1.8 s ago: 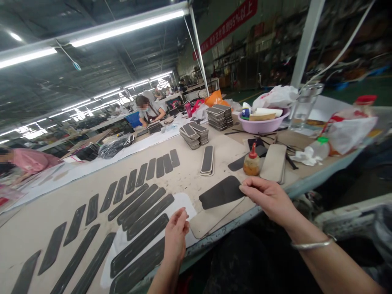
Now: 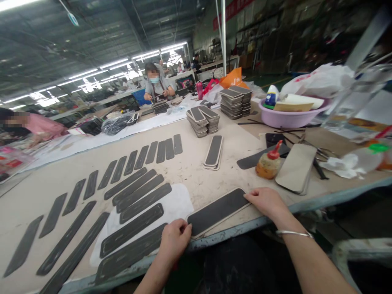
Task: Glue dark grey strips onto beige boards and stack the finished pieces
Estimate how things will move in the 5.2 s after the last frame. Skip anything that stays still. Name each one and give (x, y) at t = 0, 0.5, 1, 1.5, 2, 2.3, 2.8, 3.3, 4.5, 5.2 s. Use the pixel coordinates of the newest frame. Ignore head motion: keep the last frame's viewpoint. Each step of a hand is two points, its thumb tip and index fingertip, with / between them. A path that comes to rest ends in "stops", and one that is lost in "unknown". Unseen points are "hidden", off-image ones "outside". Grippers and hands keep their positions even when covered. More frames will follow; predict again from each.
dark grey strip: (218, 211) (219, 210) (217, 211) (218, 211) (220, 210) (218, 210) (217, 212) (215, 213) (210, 214) (217, 209)
beige board: (219, 215) (219, 215) (219, 215) (219, 215) (219, 215) (219, 215) (219, 215) (216, 216) (211, 216) (219, 213)
left hand: (190, 225)/(188, 234) (189, 225)/(189, 235) (189, 225)/(187, 234) (189, 223)/(187, 233) (189, 225)/(186, 235) (189, 225)/(186, 234) (187, 225)/(187, 226) (187, 224)/(186, 226) (240, 235)/(231, 206) (204, 240)/(202, 212)
right hand: (247, 195)/(251, 201) (246, 195)/(251, 201) (247, 194)/(251, 201) (247, 194)/(251, 201) (246, 195)/(252, 201) (245, 195)/(252, 201) (248, 194)/(252, 199) (223, 219)/(213, 207) (235, 200)/(236, 185) (232, 202)/(232, 186)

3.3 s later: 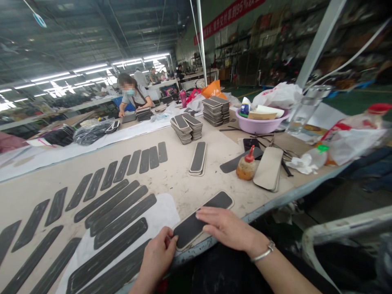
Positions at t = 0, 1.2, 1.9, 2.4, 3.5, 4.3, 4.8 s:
dark grey strip: (200, 220) (196, 222) (203, 216) (201, 217) (216, 231) (227, 236) (227, 238)
beige board: (201, 224) (196, 225) (204, 220) (202, 221) (218, 234) (229, 240) (229, 242)
left hand: (172, 238)/(172, 240) (224, 240)/(215, 212) (191, 252)/(187, 222) (187, 244)/(187, 221) (210, 243)/(208, 237) (231, 283)/(228, 247) (232, 282)/(229, 251)
right hand: (207, 226)/(198, 215) (219, 205)/(220, 190) (216, 207)/(216, 191) (215, 209)/(216, 192) (238, 193)/(233, 187) (237, 191)/(235, 190) (242, 188)/(235, 192)

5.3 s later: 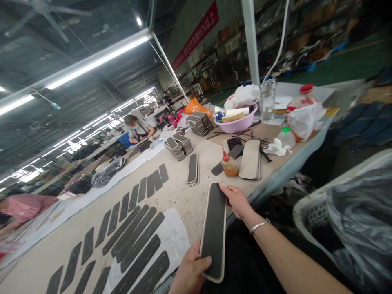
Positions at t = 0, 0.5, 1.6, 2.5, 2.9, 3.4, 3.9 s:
dark grey strip: (214, 231) (216, 227) (210, 225) (205, 225) (180, 168) (193, 167) (192, 167)
beige board: (214, 233) (216, 228) (210, 227) (206, 226) (180, 170) (194, 167) (193, 168)
left hand: (216, 261)/(218, 240) (213, 264)/(216, 242) (213, 262)/(211, 242) (188, 236)/(194, 235) (178, 166)/(179, 168) (191, 171)/(190, 175) (236, 183)/(237, 182)
right hand: (220, 184)/(218, 191) (222, 183)/(220, 185) (208, 199)/(210, 190) (221, 185)/(218, 190) (215, 191)/(215, 190) (217, 187)/(216, 187) (249, 178)/(250, 166)

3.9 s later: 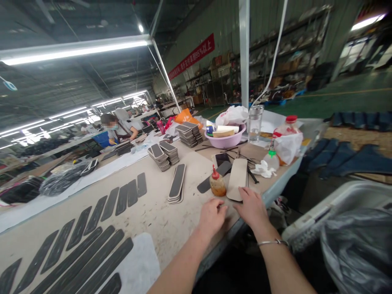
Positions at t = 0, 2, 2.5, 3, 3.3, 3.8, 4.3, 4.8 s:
dark grey strip: hidden hidden hidden hidden hidden outside (171, 278) (164, 274)
beige board: (237, 179) hidden (184, 255) (186, 260) stops

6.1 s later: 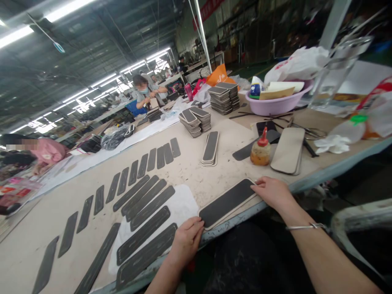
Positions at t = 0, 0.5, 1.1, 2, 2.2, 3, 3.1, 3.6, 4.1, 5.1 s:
dark grey strip: (227, 203) (226, 202) (226, 203) (226, 202) (227, 201) (226, 202) (223, 204) (221, 205) (224, 202) (233, 209)
beige board: (228, 207) (228, 207) (228, 207) (228, 207) (228, 207) (228, 207) (228, 207) (224, 208) (227, 206) (241, 214)
left hand: (201, 229)/(206, 223) (201, 228)/(207, 223) (201, 227)/(206, 223) (197, 216)/(197, 212) (198, 215)/(199, 213) (198, 214)/(199, 214) (197, 214)/(198, 214) (197, 214)/(197, 215) (197, 214)/(198, 210) (212, 228)/(212, 222)
right hand: (253, 186)/(256, 186) (254, 186)/(256, 187) (254, 186)/(255, 187) (253, 186)/(257, 185) (254, 186)/(257, 186) (255, 179)/(255, 177) (243, 187)/(239, 180) (230, 199)/(228, 182) (243, 187)/(246, 171) (258, 176)/(251, 177)

